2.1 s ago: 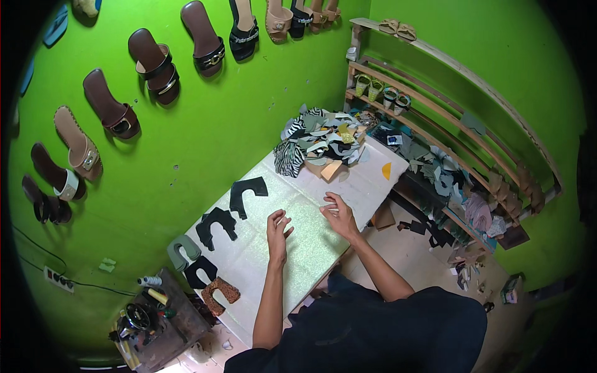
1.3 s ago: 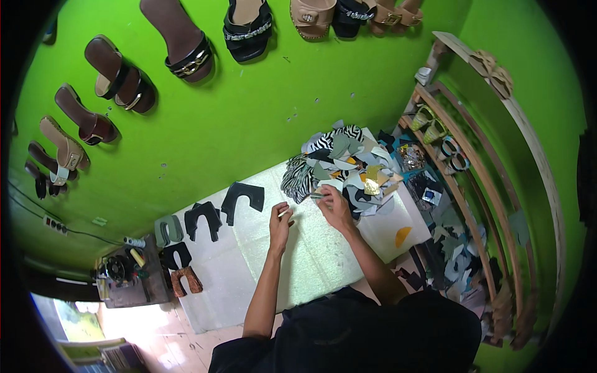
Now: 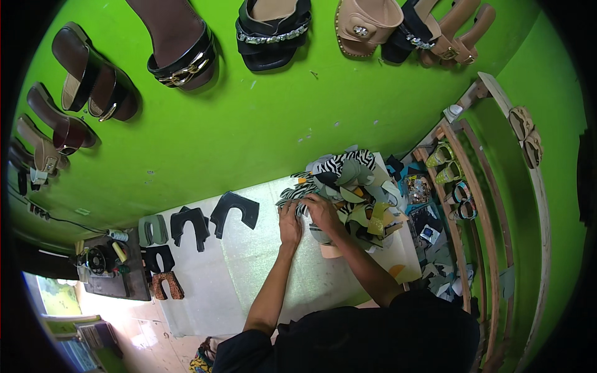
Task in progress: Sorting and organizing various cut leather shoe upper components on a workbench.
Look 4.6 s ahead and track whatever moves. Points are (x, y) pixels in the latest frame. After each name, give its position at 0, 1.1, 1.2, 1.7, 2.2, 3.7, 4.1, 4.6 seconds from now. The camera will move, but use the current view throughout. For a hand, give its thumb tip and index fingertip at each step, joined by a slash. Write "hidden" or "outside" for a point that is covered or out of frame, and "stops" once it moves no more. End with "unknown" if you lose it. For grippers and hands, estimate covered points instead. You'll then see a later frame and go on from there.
zebra-print U-shaped upper: hidden (365, 210) (364, 210) (359, 205) (358, 186) (203, 312) (193, 297) (189, 291)
bunch of zebra-print pieces: (300, 196) (364, 224) stops
left hand: (298, 215)/(298, 200) (347, 225)/(355, 211) (347, 216)/(347, 205) (350, 218)/(338, 209) (340, 205)/(325, 201) (206, 324)/(199, 318) (207, 314)/(207, 310) (180, 299)/(179, 293)
right hand: (311, 206)/(303, 200) (380, 233)/(373, 223) (384, 221)/(382, 213) (370, 211)/(379, 206) (371, 205)/(375, 200) (225, 316)/(223, 304) (201, 293)/(199, 284) (193, 288)/(188, 279)

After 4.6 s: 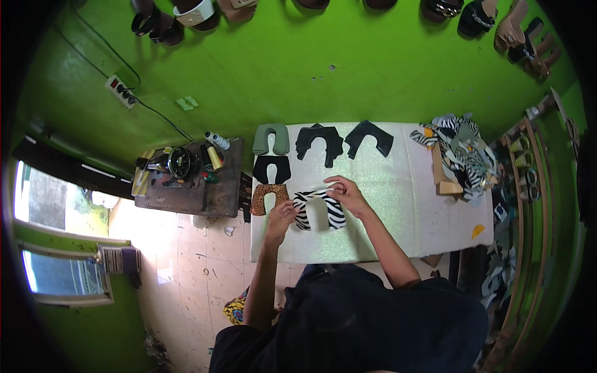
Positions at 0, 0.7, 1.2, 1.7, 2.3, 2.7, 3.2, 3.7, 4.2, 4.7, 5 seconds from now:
zebra-print U-shaped upper: (318, 200) (318, 183) stops
left hand: (298, 210)/(297, 204) (299, 201)/(302, 187) (300, 200)/(304, 189) (302, 201)/(305, 189) (301, 200)/(306, 191) (298, 201)/(302, 193) (320, 202)/(329, 196) (391, 226)/(394, 222) (435, 228)/(435, 220) (453, 190)/(453, 185) (457, 176)/(456, 173)
right hand: (328, 195)/(325, 184) (335, 205)/(332, 191) (336, 200)/(332, 189) (336, 202)/(332, 189) (335, 200)/(330, 190) (333, 202)/(341, 188) (371, 229)/(381, 219) (429, 250)/(436, 239) (467, 247)/(472, 236) (483, 216)/(487, 208) (485, 198)/(488, 190)

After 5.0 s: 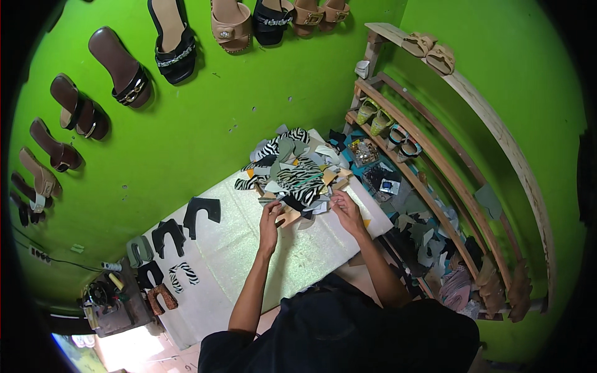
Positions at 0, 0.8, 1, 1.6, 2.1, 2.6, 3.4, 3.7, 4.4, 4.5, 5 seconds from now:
zebra-print U-shaped upper: (301, 177) (298, 174) (297, 173) (303, 162) (296, 174) (259, 217) (221, 322) (204, 327) (175, 296) (176, 292) (175, 278)
left hand: (275, 209)/(279, 203) (287, 190)/(279, 187) (291, 191)/(281, 186) (288, 172)/(281, 157) (285, 183)/(277, 167) (259, 250)/(258, 248) (235, 341)/(220, 333) (219, 345)/(207, 339) (185, 318)/(178, 309) (185, 315)/(178, 306) (179, 300)/(177, 291)
right hand: (331, 204)/(334, 192) (313, 177)/(319, 167) (310, 182)/(314, 169) (316, 170)/(315, 151) (306, 176)/(301, 173) (283, 213)/(277, 208) (249, 309)/(235, 303) (232, 317)/(218, 311) (202, 297)/(190, 287) (203, 294)/(191, 284) (200, 288)/(190, 276)

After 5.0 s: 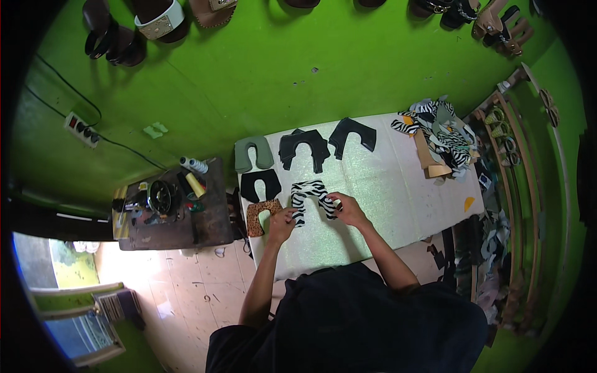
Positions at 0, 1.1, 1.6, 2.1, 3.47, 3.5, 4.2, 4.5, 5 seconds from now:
left hand: (293, 222)/(296, 211) (297, 211)/(296, 199) (305, 218)/(304, 199) (302, 216)/(304, 205) (389, 205)/(386, 193) (396, 207)/(393, 194) (461, 215)/(453, 201) (467, 194)/(459, 182) (459, 158)/(451, 152)
right hand: (335, 214)/(327, 197) (330, 203)/(326, 191) (319, 211)/(318, 192) (320, 211)/(317, 197) (424, 226)/(430, 214) (428, 228)/(434, 215) (467, 231)/(471, 219) (475, 213)/(479, 202) (476, 174)/(479, 164)

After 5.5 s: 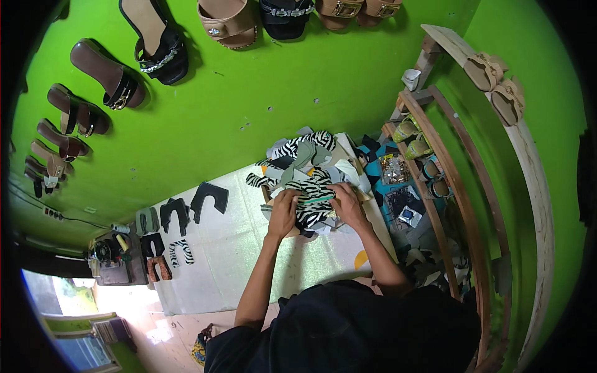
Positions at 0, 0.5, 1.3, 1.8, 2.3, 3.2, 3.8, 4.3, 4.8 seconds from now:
zebra-print upper with green edge: (314, 197) (315, 201) (277, 197) (255, 249) (211, 281) (175, 283) (174, 260) (178, 247) (186, 246)
left hand: (297, 199)/(298, 194) (311, 210)/(309, 198) (283, 213)/(278, 210) (252, 261)/(242, 252) (205, 299)/(198, 288) (177, 301)/(169, 295) (174, 281)/(169, 273) (175, 264)/(173, 256) (180, 262)/(180, 254)
right hand: (332, 202)/(330, 188) (326, 207)/(321, 195) (295, 230)/(297, 212) (278, 242)/(276, 238) (221, 285)/(218, 281) (193, 291)/(185, 283) (191, 274)/(182, 265) (191, 261)/(184, 251) (198, 260)/(193, 252)

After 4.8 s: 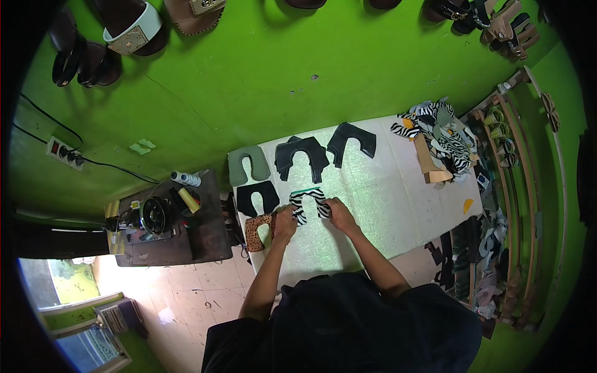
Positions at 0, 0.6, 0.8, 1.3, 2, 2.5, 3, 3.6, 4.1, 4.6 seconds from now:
left hand: (294, 220)/(294, 209) (298, 224)/(297, 217) (298, 227)/(298, 220) (284, 205)/(282, 194) (406, 218)/(404, 205) (462, 222)/(459, 213) (465, 199)/(461, 191) (460, 158)/(455, 153) (451, 163)/(451, 152) (460, 152)/(453, 148)
right hand: (331, 213)/(324, 203) (330, 216)/(323, 207) (330, 218)/(323, 210) (351, 208)/(353, 194) (437, 233)/(441, 220) (473, 238)/(477, 228) (478, 213)/(480, 203) (474, 170)/(475, 161) (458, 162)/(456, 153) (463, 157)/(463, 148)

